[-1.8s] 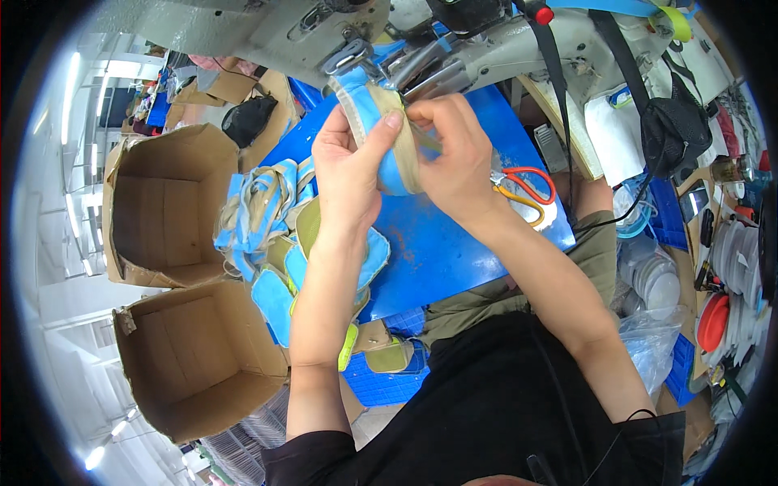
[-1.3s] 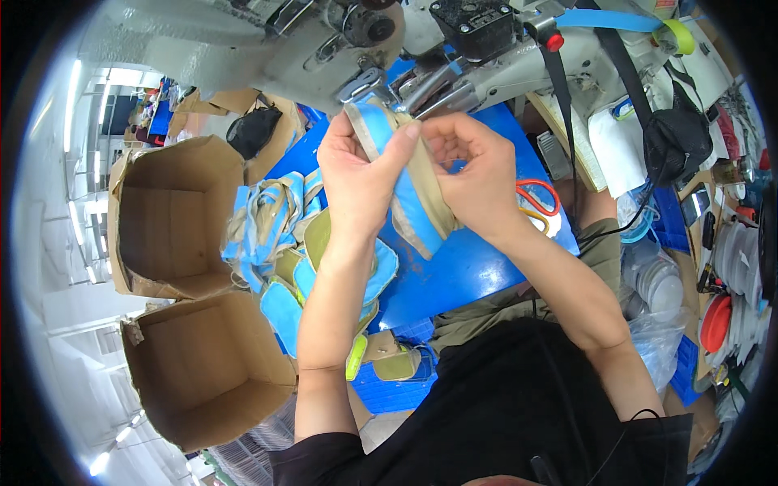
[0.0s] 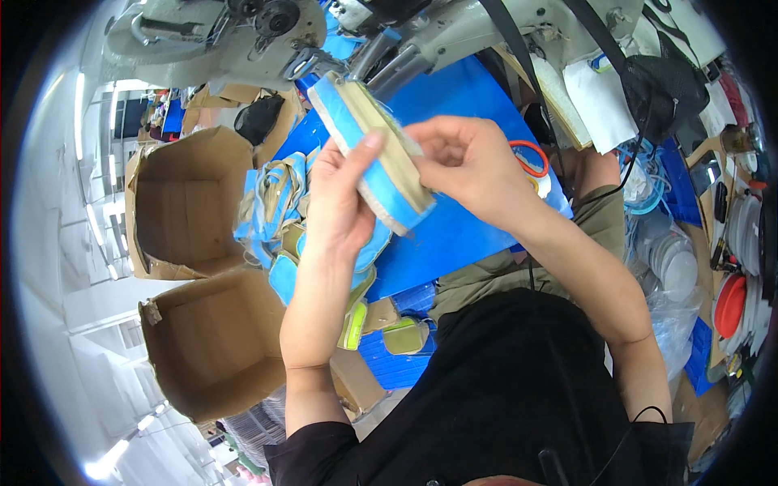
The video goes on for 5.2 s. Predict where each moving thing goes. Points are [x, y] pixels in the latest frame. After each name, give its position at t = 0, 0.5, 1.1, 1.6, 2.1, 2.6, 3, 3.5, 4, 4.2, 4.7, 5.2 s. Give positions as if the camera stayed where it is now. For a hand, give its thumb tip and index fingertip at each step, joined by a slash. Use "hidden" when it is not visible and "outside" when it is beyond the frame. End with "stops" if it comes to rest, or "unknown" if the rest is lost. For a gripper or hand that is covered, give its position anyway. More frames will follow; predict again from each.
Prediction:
blue and olive fabric pouch: [373, 152] [368, 140] [352, 117] [351, 116] [346, 105] [342, 113] [348, 110] [359, 118] [353, 132] [356, 129] [361, 122] [364, 119]
left hand: [375, 134]/[379, 124] [390, 118]/[387, 112] [353, 108]/[359, 98] [364, 121]/[370, 113] [360, 99]/[362, 96] [348, 109]/[346, 93] [368, 107]/[360, 92] [360, 104]/[355, 89] [329, 117]/[350, 115] [339, 116]/[357, 113] [373, 107]/[370, 101] [372, 90]/[362, 86]
right hand: [408, 165]/[401, 144] [410, 154]/[401, 134] [383, 128]/[385, 110] [386, 131]/[386, 112] [379, 97]/[378, 87] [377, 133]/[380, 111] [381, 122]/[385, 103] [376, 112]/[378, 95] [376, 130]/[372, 110] [380, 131]/[374, 113] [389, 129]/[381, 114] [391, 121]/[380, 104]

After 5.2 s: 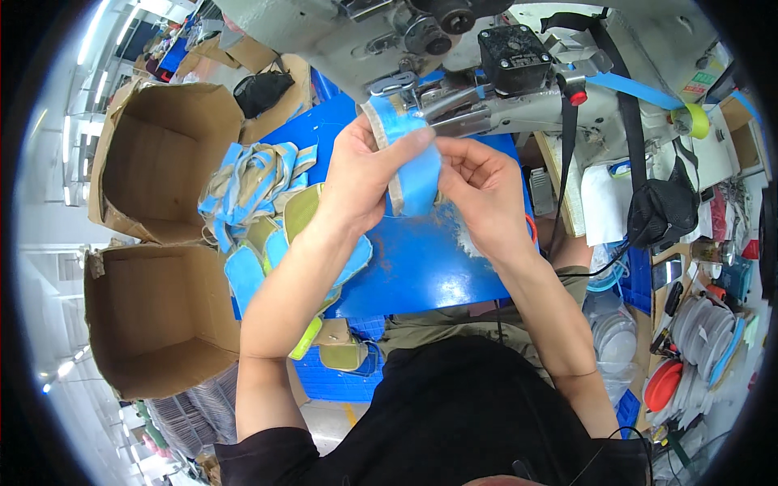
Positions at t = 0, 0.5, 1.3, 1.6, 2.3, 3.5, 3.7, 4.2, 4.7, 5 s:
blue and olive fabric pouch: [405, 156] [408, 154] [397, 156] [402, 154] [390, 154] [401, 154] [404, 164] [401, 163] [408, 163] [411, 193]
left hand: [428, 132]/[414, 120] [424, 127]/[415, 112] [398, 144]/[403, 135] [412, 144]/[412, 134] [383, 127]/[386, 124] [407, 140]/[405, 126] [400, 126]/[399, 116] [398, 133]/[393, 108] [388, 111]/[397, 104] [370, 99]/[383, 99]
right hand: [432, 169]/[424, 146] [432, 160]/[425, 143] [428, 172]/[428, 153] [428, 176]/[432, 159] [415, 158]/[426, 144] [426, 160]/[429, 145] [426, 152]/[423, 138] [413, 162]/[419, 147] [418, 167]/[419, 152] [423, 166]/[415, 150]

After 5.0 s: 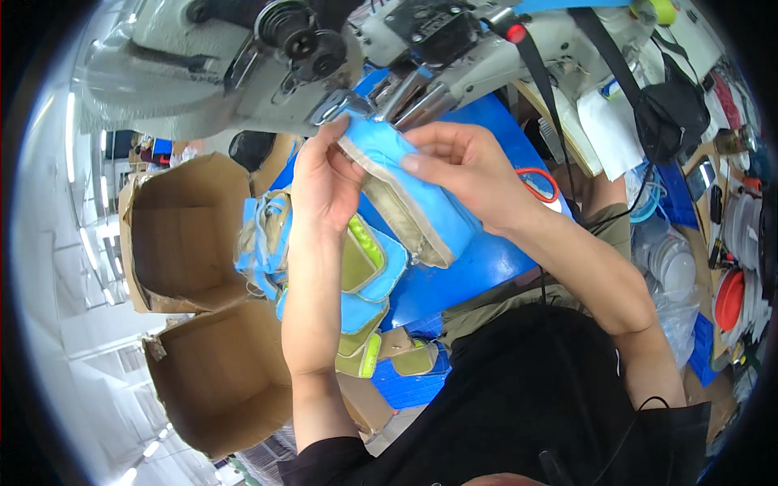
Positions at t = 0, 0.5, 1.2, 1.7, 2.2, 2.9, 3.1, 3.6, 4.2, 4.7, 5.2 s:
blue and olive fabric pouch: [407, 192] [394, 183] [400, 173] [410, 185] [404, 178] [379, 144] [385, 121] [366, 116] [428, 223] [412, 230] [419, 255]
scissors with red and yellow handles: [531, 185] [531, 185] [531, 185] [531, 185] [531, 185] [531, 185] [531, 185] [531, 185] [504, 207] [516, 225] [506, 212]
left hand: [336, 119]/[349, 113] [405, 164]/[392, 154] [459, 204]/[454, 196] [347, 107]/[356, 101] [346, 102]/[356, 93] [322, 78]/[334, 71] [316, 100]/[339, 98] [402, 124]/[404, 122] [364, 235]/[386, 212] [356, 231]/[373, 211] [449, 264]/[443, 250]
right hand: [405, 163]/[394, 150] [424, 190]/[424, 181] [406, 148]/[408, 144] [404, 152]/[397, 148] [412, 145]/[393, 142] [414, 131]/[399, 127] [580, 62]/[571, 28] unknown

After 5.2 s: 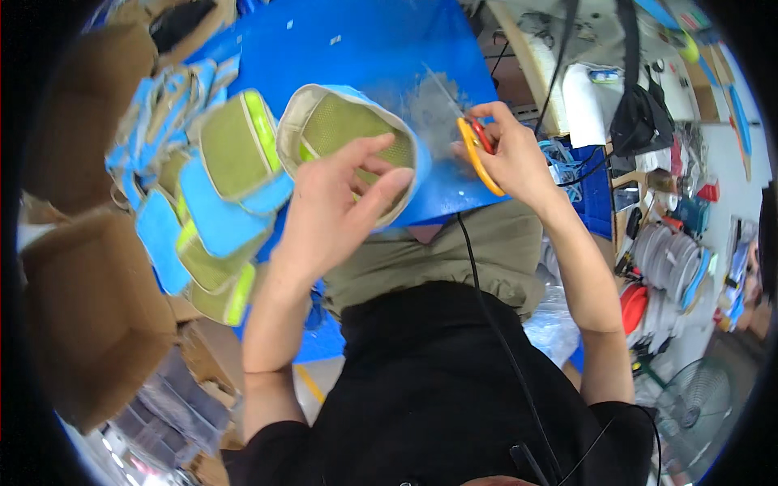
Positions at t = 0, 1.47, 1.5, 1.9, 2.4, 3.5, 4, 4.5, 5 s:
blue and olive fabric pouch: [350, 148] [413, 294] [412, 292] [422, 323] [420, 304] [431, 276] [446, 254] [444, 213] [448, 246]
scissors with red and yellow handles: [469, 131] [453, 137] stops
left hand: [391, 168]/[382, 151] [371, 252]/[374, 238] [367, 253]/[370, 238] [356, 298]/[396, 284] [330, 262]/[370, 264] [354, 189]/[398, 203] [406, 220]/[412, 197] [384, 177]/[389, 157] [402, 215]/[442, 207]
right hand: [462, 148]/[477, 120] [427, 271]/[435, 261] [428, 273]/[437, 263] [460, 266]/[474, 270] [470, 253]/[465, 271] [404, 226]/[433, 231] [447, 186]/[457, 211] [459, 155]/[457, 185] [511, 169]/[508, 189]

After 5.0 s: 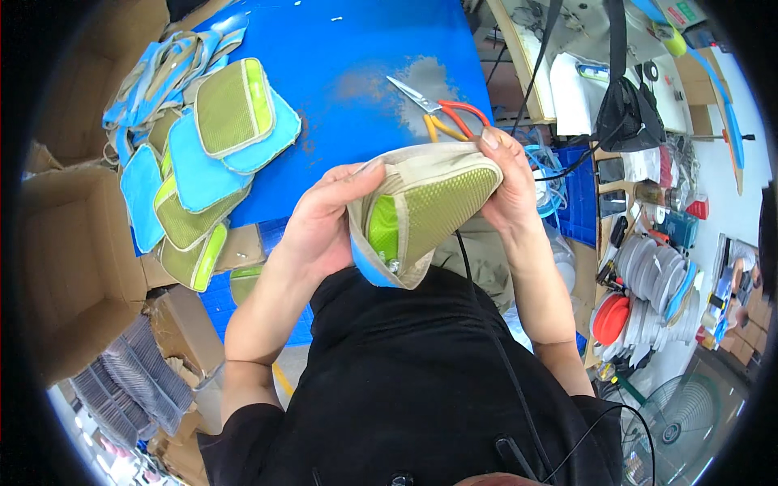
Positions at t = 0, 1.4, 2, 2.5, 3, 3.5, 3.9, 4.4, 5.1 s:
blue and beige zippered fabric loop: hidden hidden [130, 105] [165, 47] [288, 121] [311, 91] [340, 125] [350, 153] [368, 133]
left hand: [372, 163]/[415, 163] [425, 145]/[427, 122] [140, 109]/[128, 122] [139, 41]/[157, 27] [195, 56]/[233, 29] [246, 52]/[303, 10] [235, 113]/[283, 107] [325, 173]/[321, 155] [361, 163]/[374, 132]
right hand: [490, 136]/[486, 158] [475, 151]/[440, 100] [499, 183]/[487, 152] [437, 168]/[442, 126] [376, 213]/[395, 199] [345, 167]/[358, 96] [404, 179]/[394, 167] [396, 208]/[385, 187] [409, 188]/[404, 158]

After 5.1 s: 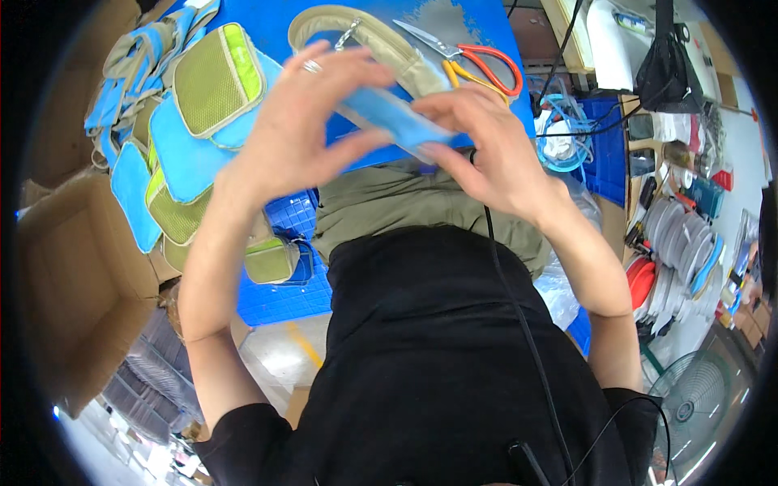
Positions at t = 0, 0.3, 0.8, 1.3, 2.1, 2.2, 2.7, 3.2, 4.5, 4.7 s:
blue and beige zippered fabric loop: [379, 85] [369, 95] [374, 95] [374, 109] [366, 105] [367, 106] [363, 112] [364, 105] [365, 136] [375, 144]
left hand: [374, 122]/[387, 83] [363, 133]/[368, 97] [351, 150]/[356, 142] [357, 174]/[363, 165] [334, 158]/[344, 140] [337, 160]/[347, 142] [344, 171]/[348, 144] [367, 152]/[361, 146] [348, 128]/[332, 121] [349, 127]/[337, 126]
right hand: [434, 148]/[427, 113] [412, 152]/[402, 103] [419, 153]/[411, 137] [428, 160]/[418, 152] [424, 155]/[420, 136] [418, 156]/[411, 136] [416, 162]/[414, 150] [412, 152]/[419, 141] [396, 146]/[403, 131] [398, 145]/[408, 142]

